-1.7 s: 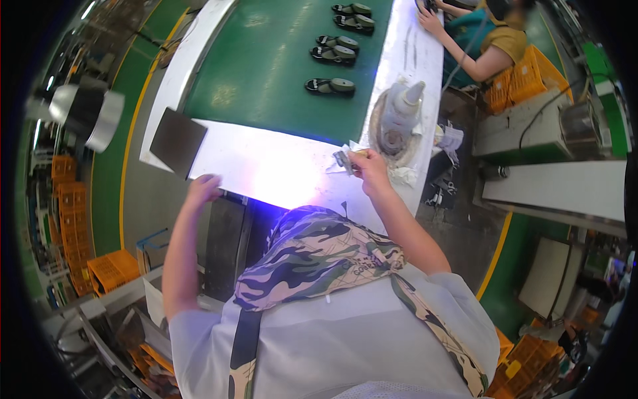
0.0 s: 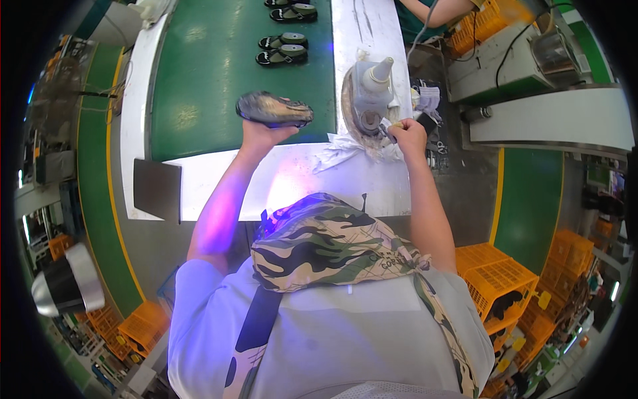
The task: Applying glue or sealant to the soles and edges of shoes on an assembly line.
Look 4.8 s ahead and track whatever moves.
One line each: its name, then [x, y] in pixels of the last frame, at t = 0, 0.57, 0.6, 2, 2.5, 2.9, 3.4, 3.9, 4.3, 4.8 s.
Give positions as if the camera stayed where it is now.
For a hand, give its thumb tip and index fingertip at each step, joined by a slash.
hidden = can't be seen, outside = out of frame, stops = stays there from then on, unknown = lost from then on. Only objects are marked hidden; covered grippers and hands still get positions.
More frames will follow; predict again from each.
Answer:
cloth-wrapped applicator brush: [390, 129] [281, 113] [275, 114] [243, 149] [255, 176] [272, 197] [275, 217] [227, 257] [219, 279] [223, 289]
glossy black strap shoe: [274, 110] [253, 180] [250, 182] [248, 201] [251, 209] [253, 214] [245, 228] [212, 284] [203, 316] [224, 388]
left hand: [295, 131]/[283, 104] [256, 164]/[241, 157] [253, 167]/[237, 160] [261, 223]/[250, 185] [257, 219]/[255, 193] [252, 218]/[254, 203] [244, 233]/[243, 214] [214, 293]/[202, 272] [217, 315]/[196, 310] [222, 387]/[219, 385]
right hand: [391, 129]/[395, 129] [282, 117]/[292, 106] [276, 118]/[287, 107] [246, 151]/[251, 142] [258, 177]/[264, 167] [277, 198]/[279, 186] [282, 216]/[282, 206] [228, 258]/[229, 248] [217, 280]/[216, 273] [220, 288]/[218, 282]

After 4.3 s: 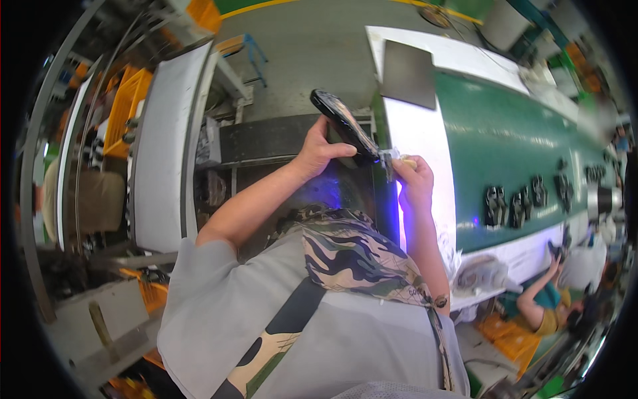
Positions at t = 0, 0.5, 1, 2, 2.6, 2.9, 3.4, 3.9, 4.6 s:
cloth-wrapped applicator brush: [394, 163] [360, 155] [395, 180] [450, 293] [452, 290] [483, 275] [516, 228] [510, 223] [512, 227]
glossy black strap shoe: [345, 127] [169, 123] [158, 205] hidden hidden hidden hidden hidden hidden
glossy black strap shoe: [491, 206] [491, 206] [491, 206] [491, 206] [495, 206] [515, 200] [499, 208] [497, 212] [480, 218]
left hand: [353, 151]/[348, 118] [185, 117]/[178, 111] [153, 194]/[142, 196] [494, 208]/[475, 206] [486, 207]/[490, 210] [505, 204]/[513, 206] [497, 208]/[513, 204] [495, 207]/[511, 204] [460, 216]/[472, 211]
right hand: [395, 162]/[402, 162] [364, 152]/[371, 151] [400, 176]/[404, 174] [453, 296]/[452, 299] [455, 296]/[453, 298] [486, 277]/[484, 280] [515, 229]/[517, 235] [509, 225]/[512, 229] [511, 230]/[513, 235]

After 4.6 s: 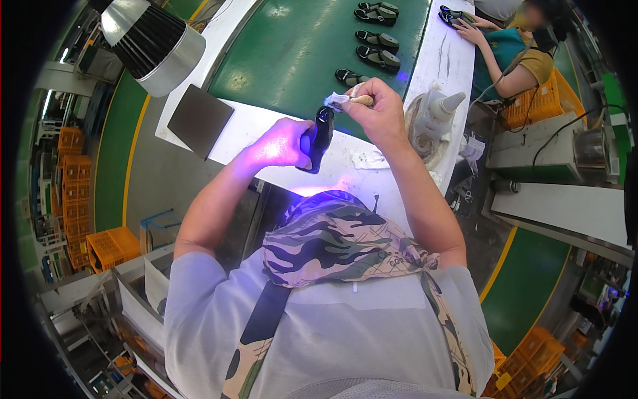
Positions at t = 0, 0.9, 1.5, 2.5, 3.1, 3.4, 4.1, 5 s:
cloth-wrapped applicator brush: [345, 101] [332, 133] [330, 159] [243, 178] [227, 193] [268, 181] [368, 158] [414, 186]
glossy black strap shoe: [319, 140] [314, 155] [307, 165] [203, 209] [129, 302] [148, 357] hidden hidden
left hand: [306, 165]/[313, 141] [310, 169]/[319, 151] [304, 167]/[309, 158] [215, 212]/[211, 195] [143, 285]/[135, 283] [141, 349]/[144, 348] [247, 161]/[246, 168] [347, 83]/[362, 76]
right hand: [347, 104]/[358, 101] [335, 135]/[345, 130] [335, 160]/[341, 152] [244, 179]/[248, 171] [225, 187]/[227, 181] [268, 174]/[269, 169] [372, 151]/[377, 152] [423, 184]/[427, 186]

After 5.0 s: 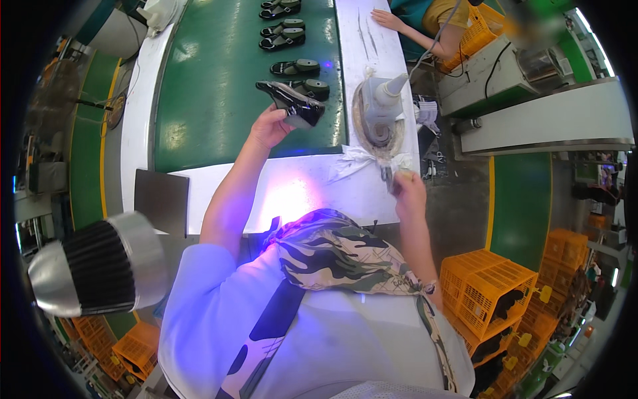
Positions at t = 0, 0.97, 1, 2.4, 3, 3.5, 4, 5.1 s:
cloth-wrapped applicator brush: [390, 178] [273, 151] [275, 151] [298, 183] [290, 196] [233, 232] [205, 262] [350, 166]
glossy black strap shoe: [291, 103] [256, 186] [257, 185] [276, 189] [248, 221] [201, 259] [146, 366] hidden
left hand: [285, 112]/[295, 97] [259, 173]/[247, 161] [260, 173]/[248, 161] [280, 198]/[280, 184] [243, 233]/[245, 203] [215, 265]/[194, 255] [154, 371]/[147, 379] [258, 191]/[255, 195]
right hand: [397, 172]/[401, 172] [277, 149]/[283, 140] [278, 151]/[284, 142] [302, 184]/[306, 174] [287, 197]/[291, 189] [230, 229]/[232, 223] [199, 255]/[199, 251] [353, 161]/[357, 158]

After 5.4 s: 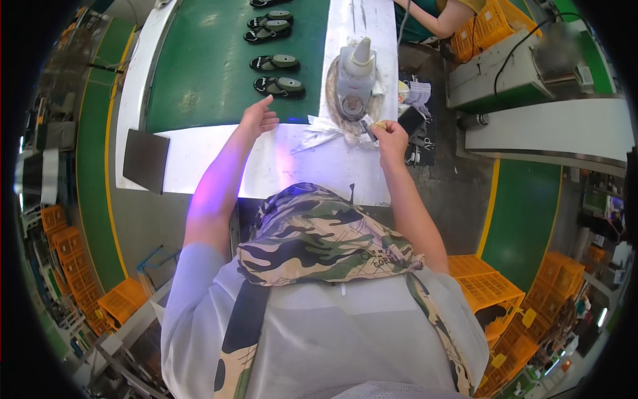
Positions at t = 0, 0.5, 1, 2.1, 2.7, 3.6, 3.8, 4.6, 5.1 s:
cloth-wrapped applicator brush: [370, 128] [355, 108] [352, 110] [354, 98] [245, 96] [201, 137] [191, 142] [166, 210] [174, 216]
glossy black strap shoe: [279, 88] [279, 88] [273, 98] [221, 131] [193, 172] [187, 179] [183, 193] [147, 241] [153, 242]
left hand: [272, 96]/[268, 110] [290, 76]/[288, 95] [278, 109]/[282, 107] [249, 116]/[236, 96] [224, 144]/[205, 132] [210, 179]/[202, 160] [218, 205]/[206, 177] [170, 231]/[170, 212] [171, 231]/[171, 218]
right hand: [373, 126]/[376, 126] [359, 111]/[359, 109] [355, 113]/[356, 111] [358, 100]/[363, 101] [246, 95]/[257, 85] [202, 140]/[206, 130] [191, 142]/[196, 133] [169, 208]/[167, 199] [179, 212]/[175, 205]

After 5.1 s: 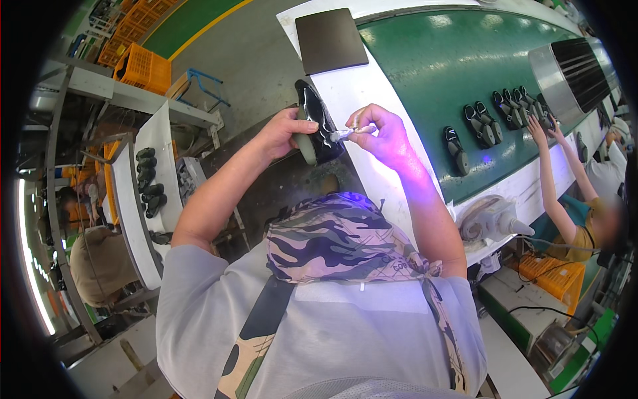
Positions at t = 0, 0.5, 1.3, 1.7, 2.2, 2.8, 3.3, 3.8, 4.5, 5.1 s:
cloth-wrapped applicator brush: [348, 133] [361, 122] [349, 114] [358, 127] [370, 138] [458, 228] [462, 266] [497, 199] [397, 128] [351, 84]
glossy black strap shoe: [317, 123] [311, 116] [170, 54] hidden hidden hidden hidden hidden hidden hidden
glossy black strap shoe: [456, 150] [456, 150] [456, 150] [456, 150] [456, 150] [456, 150] [465, 156] [474, 161] [374, 139] [326, 121]
left hand: [316, 126]/[322, 116] [304, 116]/[316, 102] [188, 64]/[173, 44] unknown
right hand: [355, 137]/[363, 131] [365, 122]/[374, 119] [358, 108]/[361, 104] [366, 121]/[368, 119] [379, 134]/[380, 133] [463, 230]/[464, 229] [468, 271]/[467, 271] [499, 200]/[501, 203] [406, 128]/[414, 126] [356, 88]/[365, 83]

